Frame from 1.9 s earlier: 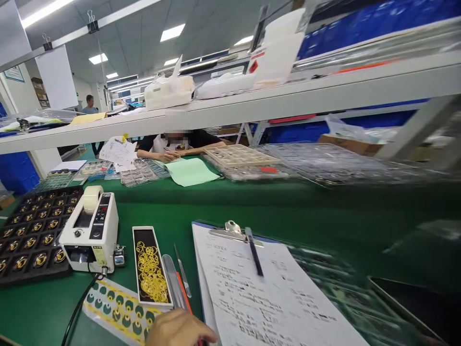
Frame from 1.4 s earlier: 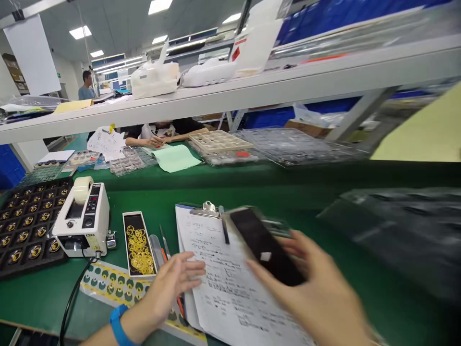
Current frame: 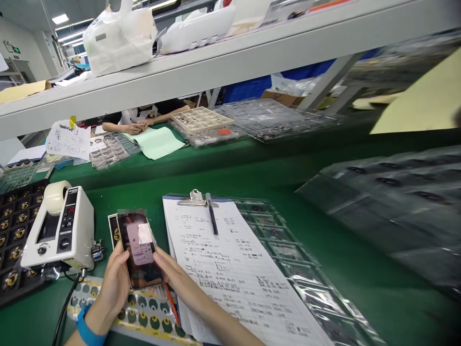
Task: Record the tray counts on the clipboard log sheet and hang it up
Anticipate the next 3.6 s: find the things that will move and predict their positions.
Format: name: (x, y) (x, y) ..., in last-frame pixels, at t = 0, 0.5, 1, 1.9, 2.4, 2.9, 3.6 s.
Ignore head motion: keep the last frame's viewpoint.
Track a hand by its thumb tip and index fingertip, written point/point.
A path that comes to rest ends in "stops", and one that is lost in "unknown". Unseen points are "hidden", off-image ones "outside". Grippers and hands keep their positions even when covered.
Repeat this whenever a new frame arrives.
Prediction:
left hand: (129, 247)/(133, 233) (141, 265)/(136, 237) (147, 274)/(143, 237) (137, 261)/(136, 238) (137, 264)/(132, 232) (140, 268)/(132, 234) (139, 268)/(130, 231)
right hand: (151, 249)/(140, 243) (144, 263)/(145, 236) (174, 264)/(165, 243) (181, 276)/(169, 253) (181, 280)/(168, 254) (167, 293)/(149, 269) (169, 272)/(165, 242)

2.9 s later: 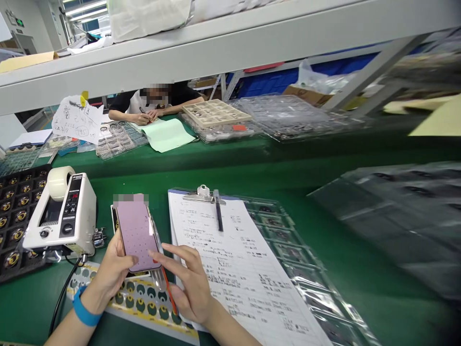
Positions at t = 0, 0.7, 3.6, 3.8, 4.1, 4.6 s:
smartphone: (137, 235) (139, 235) (139, 251) (143, 249) (146, 238) (149, 236)
left hand: (144, 257)/(136, 224) (142, 257)/(133, 220) (147, 268)/(145, 228) (144, 269)/(144, 228) (144, 263)/(141, 223) (149, 263)/(138, 221)
right hand: (172, 283)/(155, 258) (174, 263)/(173, 233) unknown

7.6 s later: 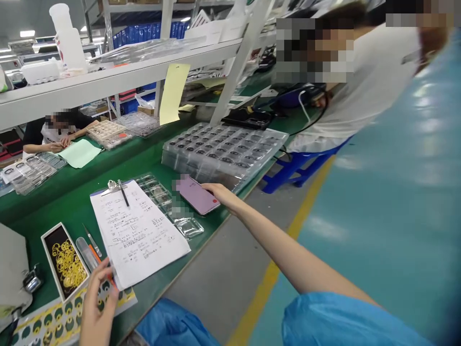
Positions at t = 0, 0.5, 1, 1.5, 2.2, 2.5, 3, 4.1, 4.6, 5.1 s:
black pen: (123, 193) (125, 196) (125, 195) (127, 212) (170, 254) (171, 244) (166, 241) (225, 208) (237, 208) (227, 207)
left hand: (114, 282)/(115, 272) (118, 211)/(119, 204) (118, 196)/(121, 184) (117, 197)/(119, 185) (145, 290)/(147, 279) (134, 274)/(138, 264) (134, 280)/(139, 265) unknown
right hand: (202, 186)/(195, 192) (131, 202)/(122, 201) (132, 204)/(131, 206) (136, 222)/(135, 224) (169, 263)/(160, 256) (167, 251)/(159, 241) (162, 239)/(153, 232) (215, 203)/(209, 200) (227, 206)/(221, 204) (219, 206)/(215, 207)

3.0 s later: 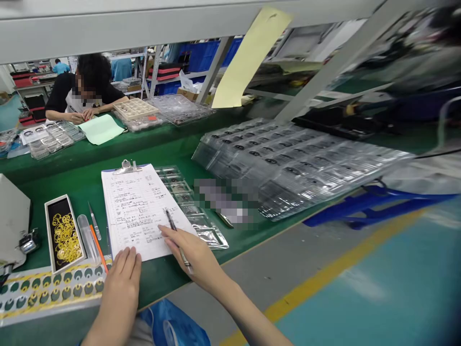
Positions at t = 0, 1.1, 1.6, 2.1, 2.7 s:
black pen: (179, 241) (270, 222) (288, 226) (271, 222) (225, 249)
right hand: (173, 238)/(164, 227) (252, 213)/(245, 208) (269, 221)/(262, 216) (258, 218)/(250, 217) (215, 243)/(217, 223)

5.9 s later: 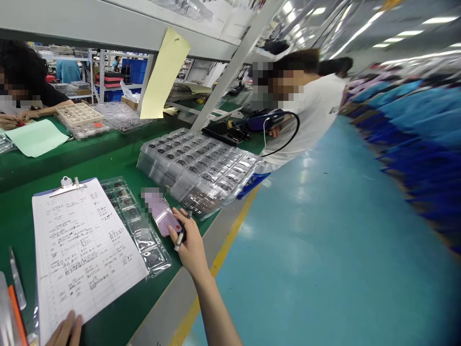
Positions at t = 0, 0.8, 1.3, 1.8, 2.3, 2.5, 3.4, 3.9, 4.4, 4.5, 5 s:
black pen: (182, 234) (175, 294) (129, 297) (126, 291) (107, 288) (119, 270) (111, 293) stops
right hand: (169, 227)/(170, 216) (203, 314)/(164, 266) (102, 277)/(98, 292) (102, 273)/(100, 279) (77, 289)/(87, 305) (94, 262)/(99, 278) (80, 290)/(90, 302) (79, 292)/(89, 304) (79, 291)/(88, 303) (78, 290)/(82, 300) (81, 291)/(88, 307)

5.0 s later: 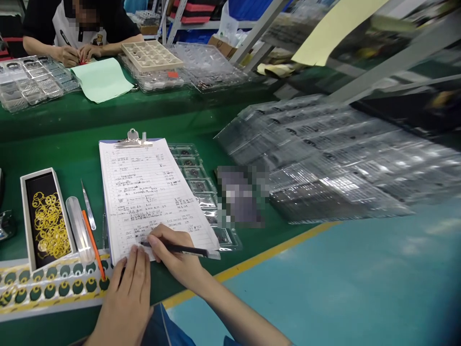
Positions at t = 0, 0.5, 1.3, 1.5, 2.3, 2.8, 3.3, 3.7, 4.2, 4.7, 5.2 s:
right hand: (148, 236)/(153, 251) (147, 237)/(153, 250) (148, 240)/(157, 254) (148, 239)/(157, 254) (148, 237)/(156, 252) (147, 237)/(156, 251) (147, 238)/(157, 251) (147, 236)/(157, 250) (148, 238)/(158, 251) (150, 234)/(157, 248) (144, 233)/(141, 238)

